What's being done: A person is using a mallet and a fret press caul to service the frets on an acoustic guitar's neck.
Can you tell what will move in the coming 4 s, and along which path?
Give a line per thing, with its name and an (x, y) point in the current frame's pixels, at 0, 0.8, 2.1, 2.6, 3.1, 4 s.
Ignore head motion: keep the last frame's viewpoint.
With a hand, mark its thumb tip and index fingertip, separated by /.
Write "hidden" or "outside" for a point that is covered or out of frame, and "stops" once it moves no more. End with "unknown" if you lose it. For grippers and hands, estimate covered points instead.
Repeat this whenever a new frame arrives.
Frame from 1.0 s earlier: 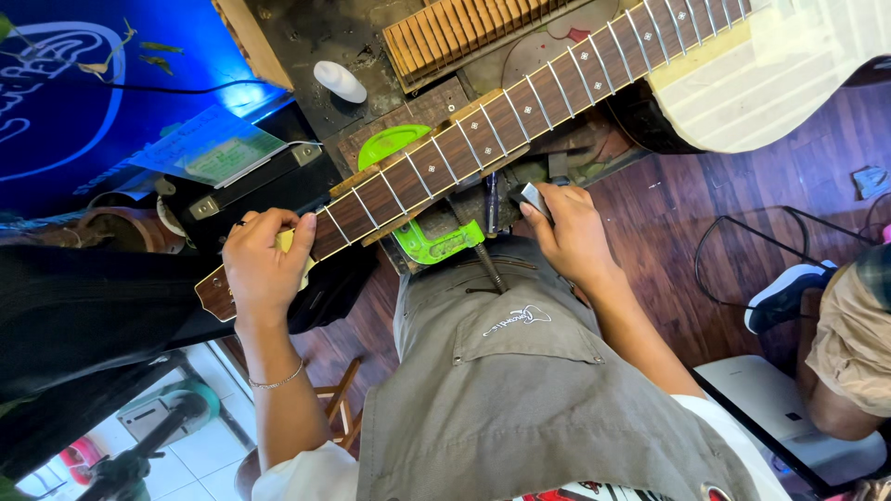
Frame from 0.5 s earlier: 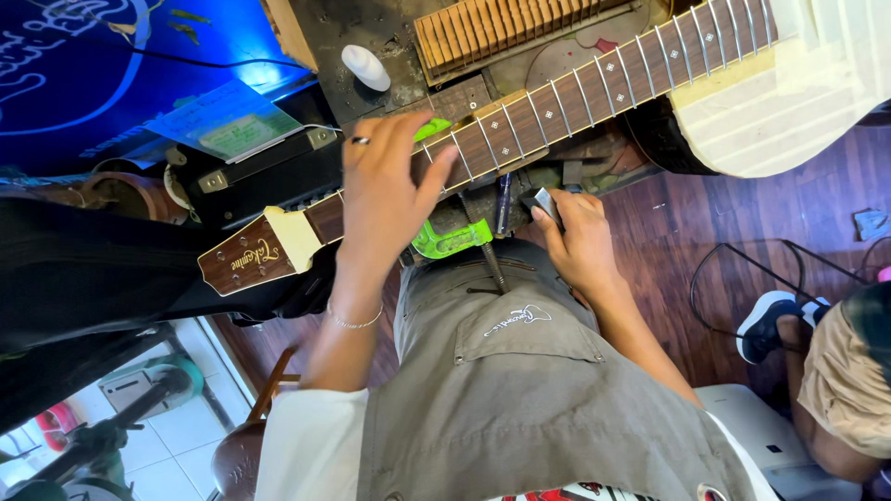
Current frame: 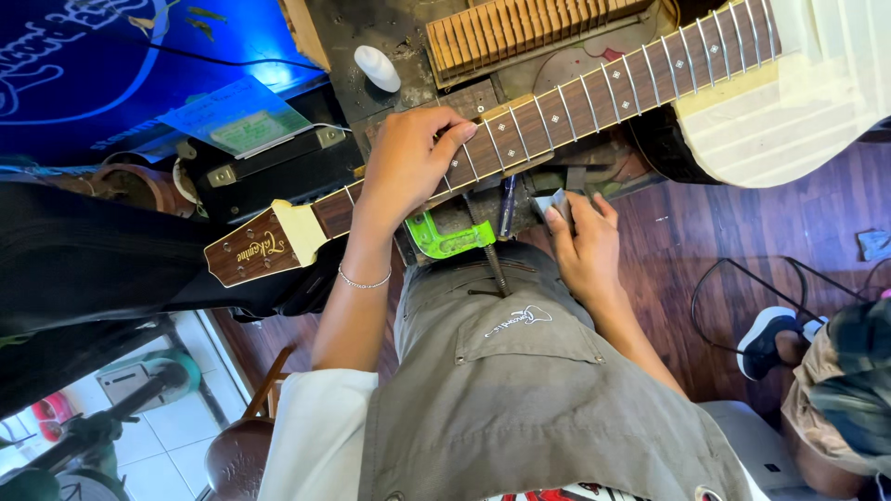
metal fret press caul block: (553, 206) (506, 134) (497, 138) (512, 141) (510, 143) (505, 130)
mallet with black and yellow handle: (575, 178) (575, 178) (575, 178) (587, 208) (658, 259) (558, 196)
left hand: (471, 126)/(468, 137) (499, 186)/(473, 100) (490, 178)/(484, 109) (515, 185)/(492, 107) (515, 185)/(487, 106) (512, 183)/(483, 105)
right hand: (551, 214)/(558, 202) (496, 147)/(512, 98) (500, 178)/(529, 110) (571, 251)/(593, 225) (591, 318)/(624, 266) (532, 265)/(560, 216)

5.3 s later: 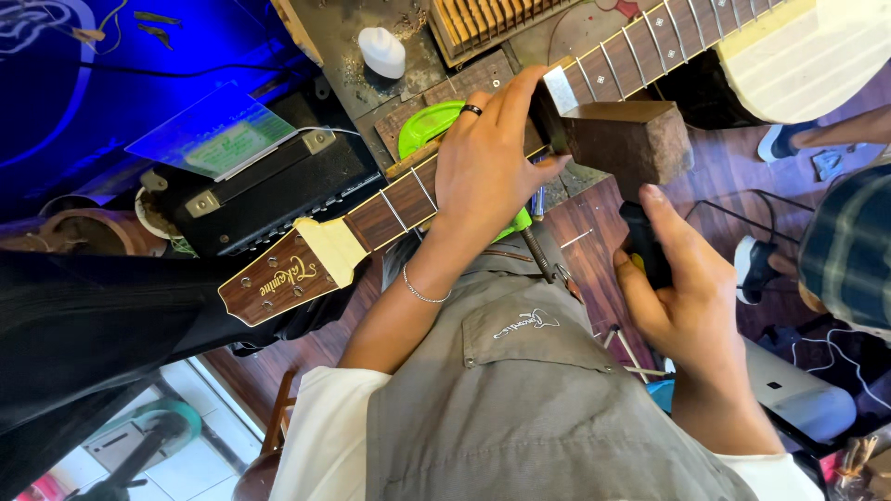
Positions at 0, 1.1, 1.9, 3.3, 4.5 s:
metal fret press caul block: (555, 100) (559, 109) (564, 112) (558, 153) hidden
mallet with black and yellow handle: (633, 181) (648, 164) (648, 104) (613, 156) (605, 186)
left hand: (562, 162)/(538, 73) (562, 158)/(538, 76) (570, 158)/(536, 77) (589, 183)/(530, 105) (437, 280)/(418, 259)
right hand: (627, 253)/(651, 196) (633, 246)/(663, 178) (644, 208)/(671, 105) (597, 201)/(633, 145) (624, 84)/(625, 93)

